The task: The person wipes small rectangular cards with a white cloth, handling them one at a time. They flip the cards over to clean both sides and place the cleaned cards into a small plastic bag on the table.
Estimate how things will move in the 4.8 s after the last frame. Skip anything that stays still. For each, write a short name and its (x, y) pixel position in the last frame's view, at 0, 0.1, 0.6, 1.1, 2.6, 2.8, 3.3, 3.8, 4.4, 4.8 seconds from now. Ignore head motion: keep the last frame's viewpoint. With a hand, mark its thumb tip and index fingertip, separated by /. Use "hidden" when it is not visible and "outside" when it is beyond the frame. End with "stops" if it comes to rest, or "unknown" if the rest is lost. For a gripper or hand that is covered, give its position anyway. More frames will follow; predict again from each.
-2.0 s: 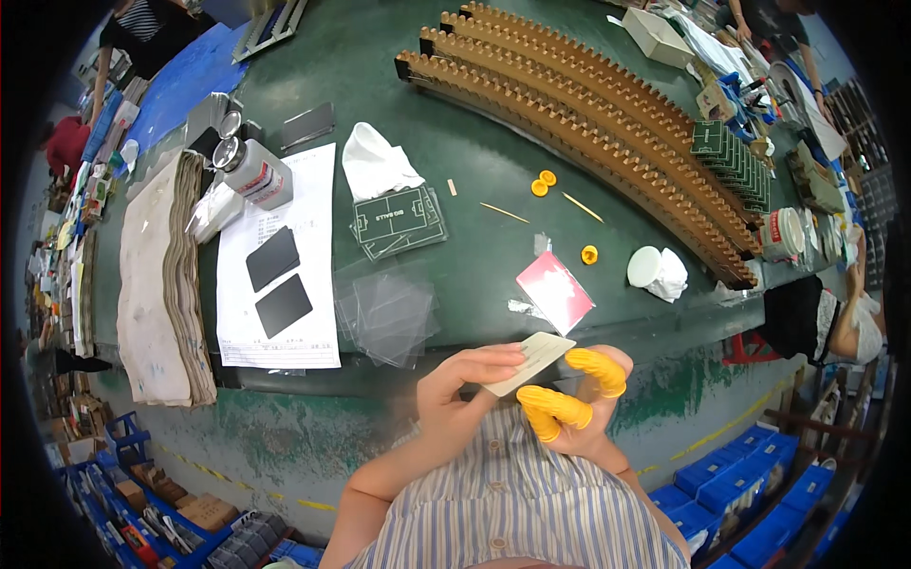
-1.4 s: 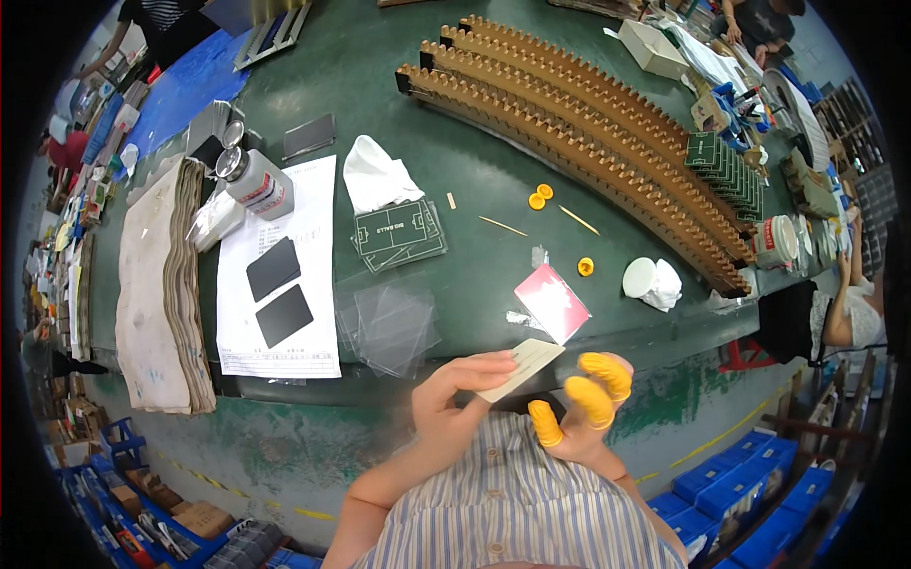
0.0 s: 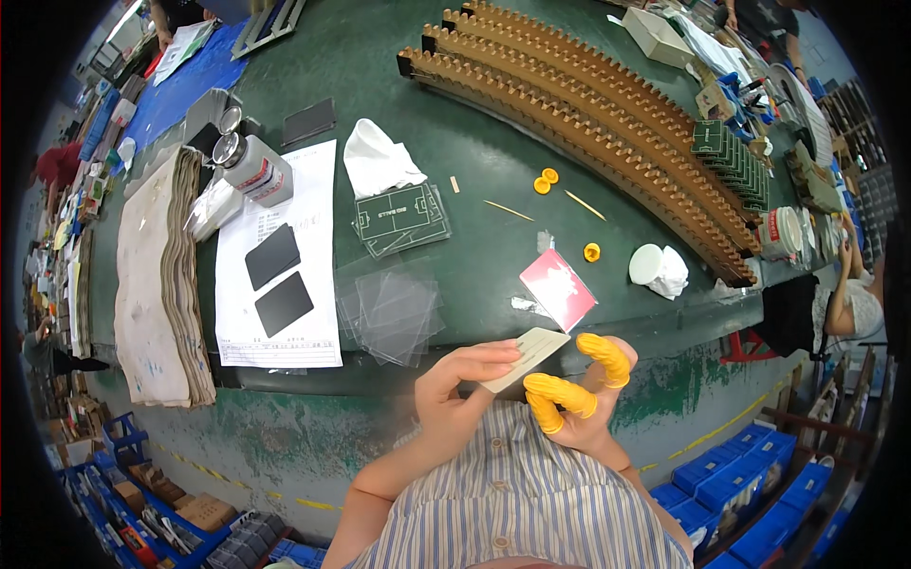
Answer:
beige rectangular card: (525, 358) (525, 359) (523, 358) (505, 351) (515, 353) stops
left hand: (500, 380)/(504, 369) (506, 379)/(503, 371) (497, 377)/(500, 368) (487, 365)/(478, 362) (495, 374)/(495, 364) stops
right hand: (530, 392)/(529, 384) (527, 392)/(527, 380) (536, 384)/(540, 368) (567, 311)/(584, 283) (504, 409)/(504, 386) (508, 404)/(508, 380) (503, 405)/(501, 384) (503, 404)/(502, 384) (509, 395)/(504, 376) (516, 391)/(513, 372)

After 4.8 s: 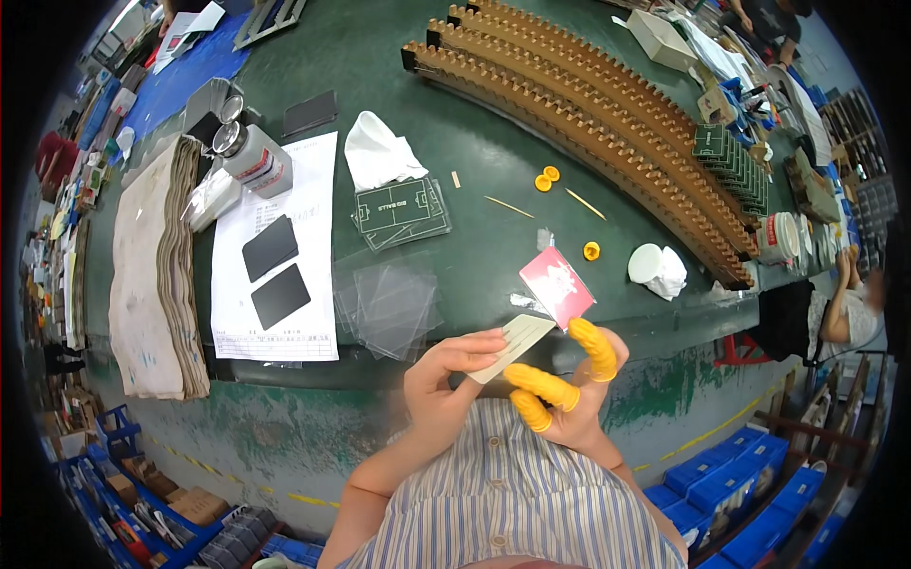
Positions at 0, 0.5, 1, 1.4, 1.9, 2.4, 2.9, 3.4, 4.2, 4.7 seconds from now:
beige rectangular card: (511, 349) (510, 349) (509, 350) (502, 348) (492, 348) (492, 350) (491, 351) (494, 351) stops
left hand: (493, 368)/(488, 362) (489, 365)/(483, 363) (488, 364)/(479, 364) (484, 364)/(474, 363) (477, 362)/(461, 361) unknown
right hand: (514, 387)/(512, 369) (522, 380)/(524, 361) (523, 371)/(522, 352) (551, 349)/(560, 323) (574, 316)/(588, 292) (565, 310)/(581, 285) (563, 309)/(580, 285) (562, 313)/(577, 285) (540, 372)/(550, 344) (537, 371)/(546, 344)

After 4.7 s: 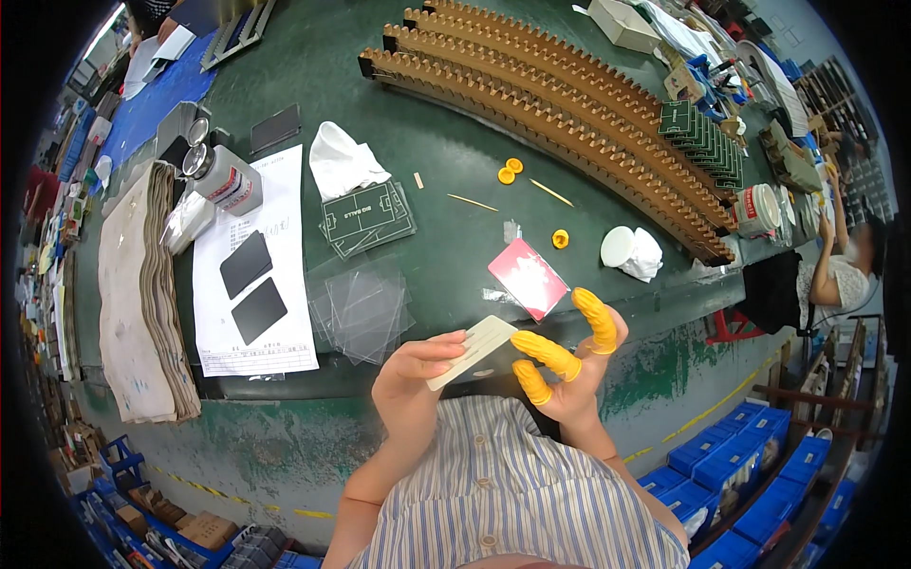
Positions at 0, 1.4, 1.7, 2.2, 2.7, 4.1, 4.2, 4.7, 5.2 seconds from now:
right hand: (514, 364)/(520, 336) (519, 345)/(532, 313) (534, 303)/(554, 270) (529, 302)/(545, 268) (520, 357)/(533, 322) (504, 363)/(513, 333) (502, 364)/(511, 334) (487, 387)/(493, 357) (489, 381)/(496, 350)

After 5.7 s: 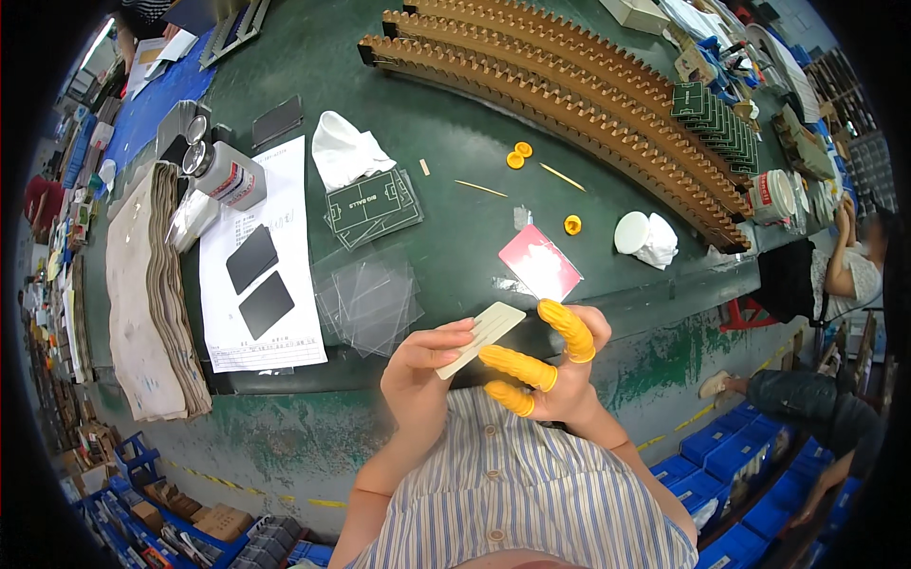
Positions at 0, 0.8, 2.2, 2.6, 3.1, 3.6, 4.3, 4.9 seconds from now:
beige rectangular card: (481, 339) (481, 337) (475, 338) (474, 338) (472, 338) (468, 335) (462, 345) (500, 342)
right hand: (486, 389)/(492, 353) (476, 397)/(480, 361) (502, 362)/(507, 333) (503, 362)/(509, 330) (511, 352)/(520, 321) (515, 348)/(524, 313) (496, 360)/(570, 264) (508, 372)/(553, 326)

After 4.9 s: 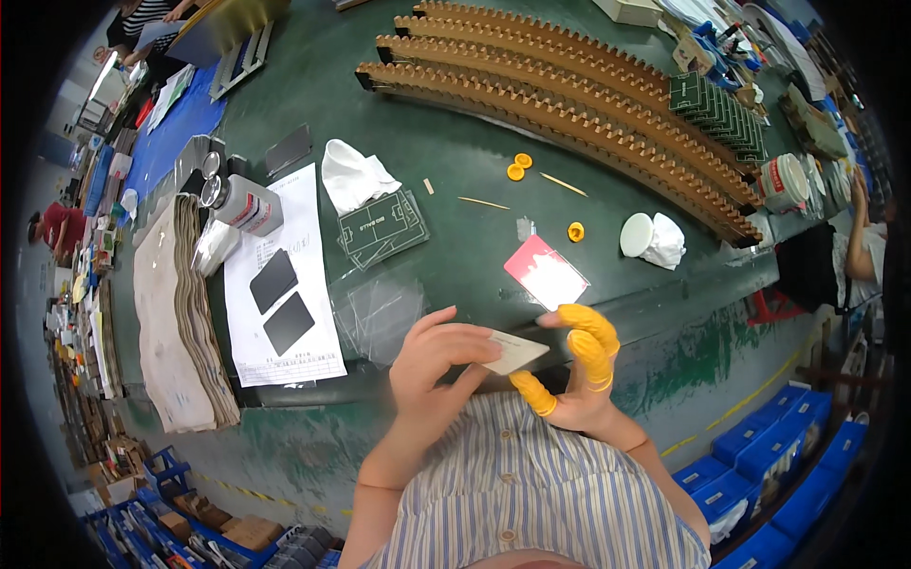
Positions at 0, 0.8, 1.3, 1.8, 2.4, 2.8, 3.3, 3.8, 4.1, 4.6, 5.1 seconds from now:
beige rectangular card: (504, 351) (491, 346) (493, 343) (494, 345) (508, 355) (494, 348) (483, 338) (480, 336) (480, 338) (487, 343) (491, 343)
left hand: (488, 361)/(489, 355) (472, 358)/(477, 357) (479, 354)/(482, 351) (476, 355)/(479, 354) (498, 358)/(486, 355) (492, 359)/(486, 358) (480, 352)/(471, 352) (475, 349)/(466, 354) (478, 349)/(467, 355) (486, 354)/(475, 359) (491, 356)/(482, 358)
right hand: (512, 380)/(547, 335) (510, 377)/(553, 327) (516, 374)/(528, 338) (514, 375)/(521, 345) (523, 365)/(557, 302) (562, 316)/(575, 279) (556, 300)/(563, 269) (552, 296)/(563, 265) (559, 302)/(572, 270) (518, 392)/(524, 348) (530, 393)/(533, 340)

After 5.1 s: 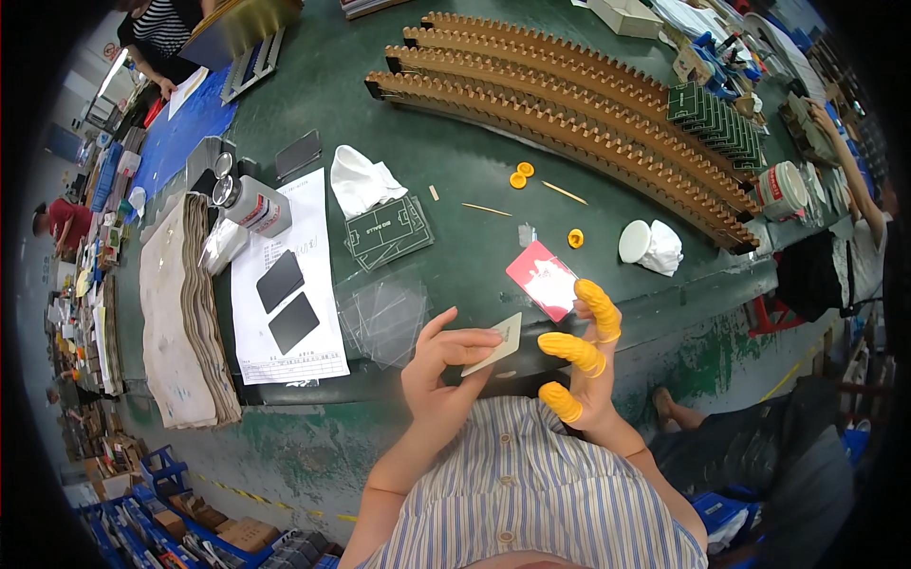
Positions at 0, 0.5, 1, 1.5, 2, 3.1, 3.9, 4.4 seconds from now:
left hand: (493, 357)/(483, 358) (491, 357)/(479, 359) (491, 361)/(483, 362) (491, 360)/(488, 360) (487, 361)/(486, 359) (489, 357)/(486, 358) (488, 359)/(469, 360) (487, 359)/(464, 359)
right hand: (530, 393)/(534, 341) (516, 395)/(517, 344) (527, 388)/(533, 346) (526, 381)/(531, 350) (521, 377)/(521, 351) (524, 368)/(525, 343) (516, 381)/(519, 342) (503, 397)/(498, 359)

